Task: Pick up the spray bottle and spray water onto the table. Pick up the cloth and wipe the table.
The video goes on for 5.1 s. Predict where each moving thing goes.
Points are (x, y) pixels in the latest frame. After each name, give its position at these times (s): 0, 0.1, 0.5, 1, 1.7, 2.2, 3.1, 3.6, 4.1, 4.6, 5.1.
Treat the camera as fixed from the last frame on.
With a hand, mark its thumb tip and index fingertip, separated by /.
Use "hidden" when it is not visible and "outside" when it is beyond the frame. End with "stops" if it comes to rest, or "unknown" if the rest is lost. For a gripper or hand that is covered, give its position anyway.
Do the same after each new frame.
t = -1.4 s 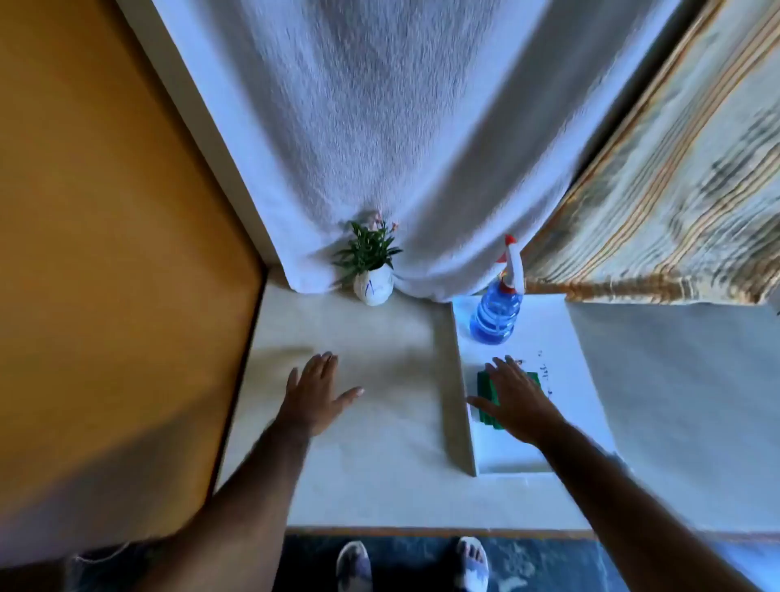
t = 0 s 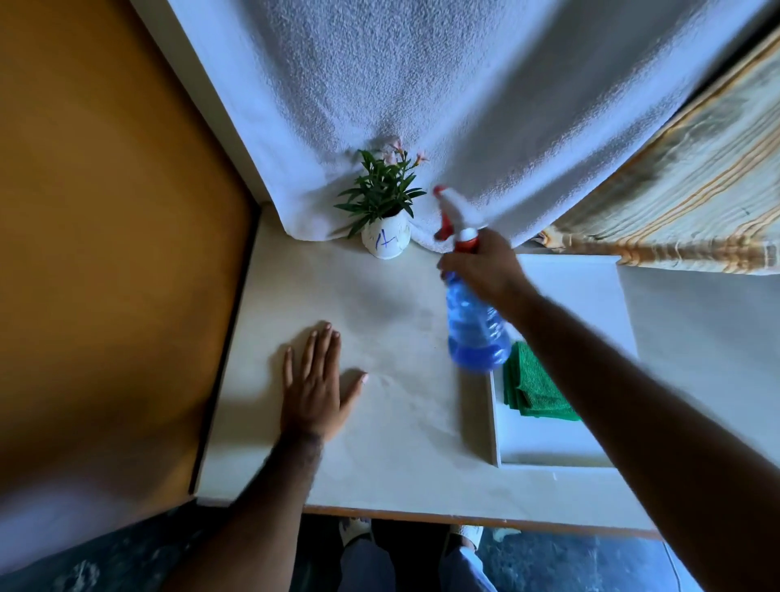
blue spray bottle: (472, 299) (449, 322) (434, 334) (437, 338) (546, 262) (551, 265) (553, 271) stops
green cloth: (536, 386) (536, 386) (536, 386) (536, 386) (536, 386) (536, 386) (527, 368) (361, 264) (365, 248) (368, 245) (383, 267)
right hand: (443, 268)/(438, 247) (419, 287)/(415, 273) (383, 276)/(402, 290) (398, 283)/(407, 289) (552, 212)/(561, 208) (528, 241)/(562, 227) (542, 385)/(519, 341) (374, 284)/(347, 276) (383, 268)/(360, 269) (379, 266)/(356, 267) (396, 287)/(377, 283)

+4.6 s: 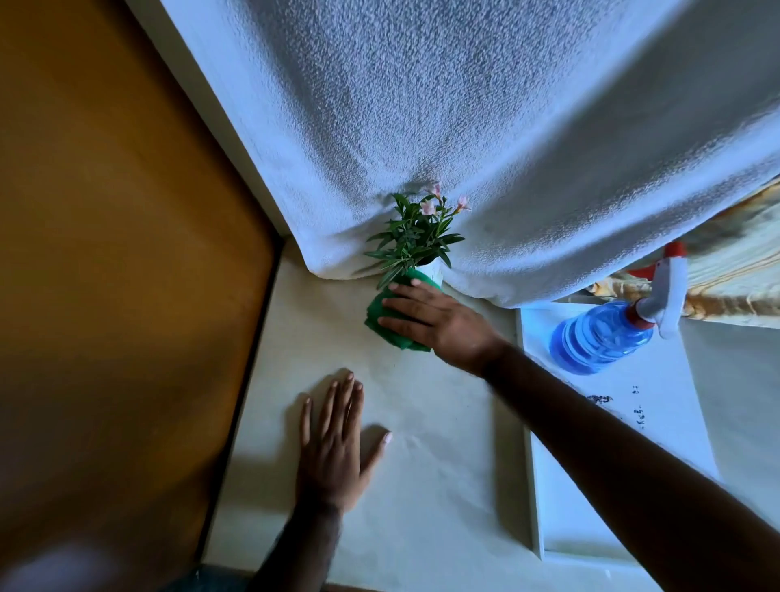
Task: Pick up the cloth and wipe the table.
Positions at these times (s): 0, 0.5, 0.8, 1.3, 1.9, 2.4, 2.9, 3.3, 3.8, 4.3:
green cloth: (403, 311) (417, 331) (422, 314) (423, 324) (415, 309) (414, 308) (413, 312) (410, 332) (378, 308) (374, 335)
right hand: (409, 318)/(384, 317) (427, 337)/(405, 332) (428, 317)/(405, 318) (443, 333)/(410, 322) (427, 318)/(404, 312) (433, 312)/(405, 307) (438, 323)/(403, 308) (446, 347)/(403, 322) (396, 311)/(372, 309) (410, 345)/(374, 333)

